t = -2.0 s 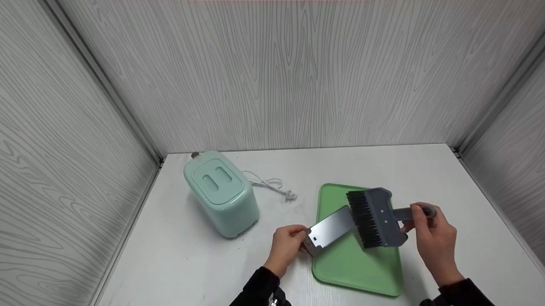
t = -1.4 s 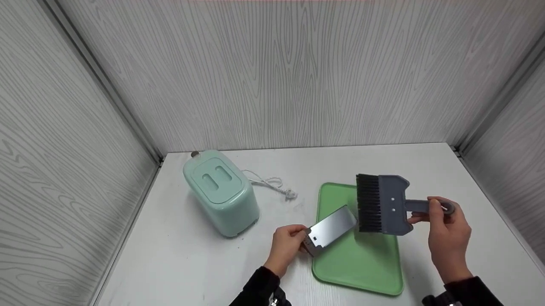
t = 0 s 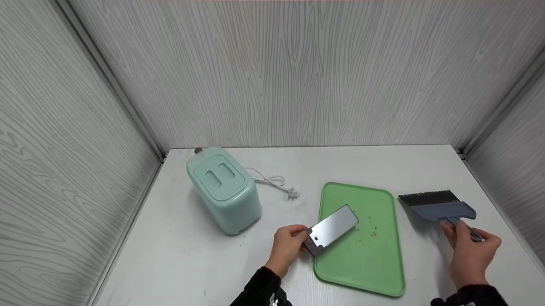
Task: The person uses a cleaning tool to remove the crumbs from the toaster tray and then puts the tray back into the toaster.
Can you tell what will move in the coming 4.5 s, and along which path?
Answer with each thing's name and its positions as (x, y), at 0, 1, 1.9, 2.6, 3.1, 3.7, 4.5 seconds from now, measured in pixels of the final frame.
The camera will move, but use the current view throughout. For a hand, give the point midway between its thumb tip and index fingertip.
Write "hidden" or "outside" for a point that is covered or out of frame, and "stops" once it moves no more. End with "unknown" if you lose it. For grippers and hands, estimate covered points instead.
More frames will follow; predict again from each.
metal toaster crumb tray: (331, 229) (332, 227) (332, 225) (333, 223) (336, 216) (339, 215) (331, 207)
left hand: (305, 227) (305, 226) (305, 225) (307, 223) (312, 220) (316, 219) (319, 223)
right hand: (463, 220) (451, 242) (441, 229) (360, 229) (328, 238) (323, 239) (333, 226)

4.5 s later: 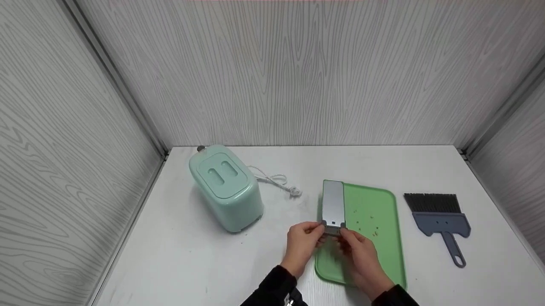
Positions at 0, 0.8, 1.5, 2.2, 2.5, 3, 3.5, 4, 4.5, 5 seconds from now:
metal toaster crumb tray: (333, 207) (326, 207) (324, 207) (306, 221) (299, 225) (293, 230) (282, 238) (271, 241) (268, 240) (267, 239)
left hand: (321, 222) (329, 228) (292, 193) (213, 168) stops
right hand: (335, 225) (341, 220) (338, 220) (322, 231) (317, 236) (308, 240) (297, 248) (289, 251) (284, 250) (283, 248)

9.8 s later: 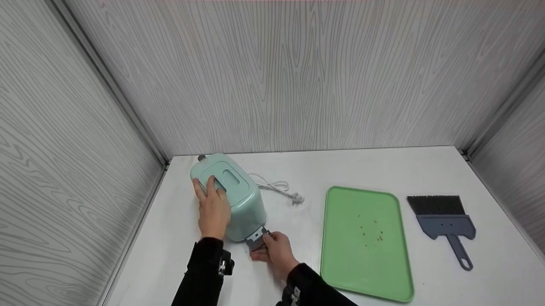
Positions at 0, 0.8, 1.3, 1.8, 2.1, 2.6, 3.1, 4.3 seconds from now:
right hand: (260, 233) (258, 231) (257, 230) (256, 228) (255, 227) (256, 226) (255, 226) (264, 219)

